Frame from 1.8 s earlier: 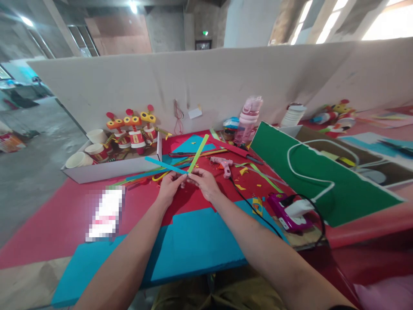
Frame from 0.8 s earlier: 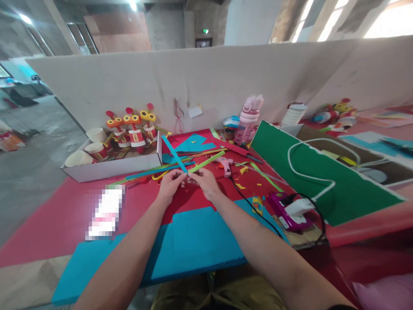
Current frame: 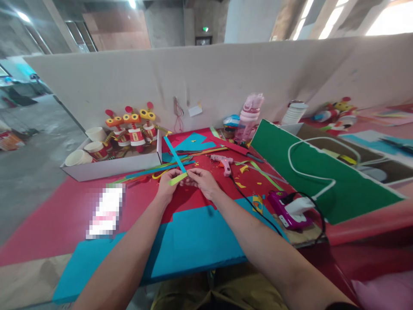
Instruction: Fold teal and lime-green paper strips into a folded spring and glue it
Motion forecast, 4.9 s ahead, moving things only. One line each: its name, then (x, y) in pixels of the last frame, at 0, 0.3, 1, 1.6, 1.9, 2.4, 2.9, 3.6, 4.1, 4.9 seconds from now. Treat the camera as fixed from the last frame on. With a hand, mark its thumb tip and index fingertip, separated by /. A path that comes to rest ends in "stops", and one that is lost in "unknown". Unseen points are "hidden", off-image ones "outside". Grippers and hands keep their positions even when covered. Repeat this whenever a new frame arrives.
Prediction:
joined teal and lime-green paper strips: (186, 173) (186, 173) (186, 172) (194, 168) (195, 165) (190, 169) (183, 174) (182, 175) (182, 176) (190, 191)
left hand: (186, 175)/(184, 176) (186, 175)/(185, 176) (186, 174)/(185, 175) (176, 168)/(175, 171) (163, 164)/(163, 167) (181, 169)/(182, 170) (184, 173)/(183, 177) (184, 174)/(180, 179) (183, 175)/(181, 178) (191, 193)/(188, 192)
right hand: (188, 172)/(186, 173) (187, 173)/(187, 172) (188, 171)/(188, 172) (193, 167)/(194, 169) (195, 165)/(197, 167) (189, 168)/(193, 170) (185, 173)/(188, 175) (204, 157)/(205, 164) (220, 151)/(217, 153) (193, 166)/(199, 176)

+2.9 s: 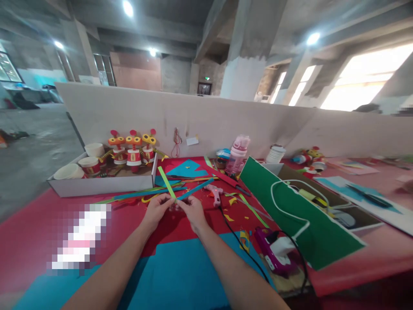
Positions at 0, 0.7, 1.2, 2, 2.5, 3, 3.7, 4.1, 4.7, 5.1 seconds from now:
joined teal and lime-green paper strips: (176, 200) (174, 201) (173, 202) (179, 219) (179, 228) (175, 203) (176, 201) (178, 200) (176, 202) (175, 202)
left hand: (177, 199)/(175, 203) (176, 201)/(172, 205) (175, 201)/(172, 204) (180, 221)/(178, 220) (181, 229)/(179, 229) (177, 203)/(174, 204) stops
right hand: (177, 200)/(180, 201) (197, 186)/(197, 192) (212, 182)/(210, 183) (186, 194)/(190, 204) (205, 183)/(203, 185) (178, 201)/(178, 203) stops

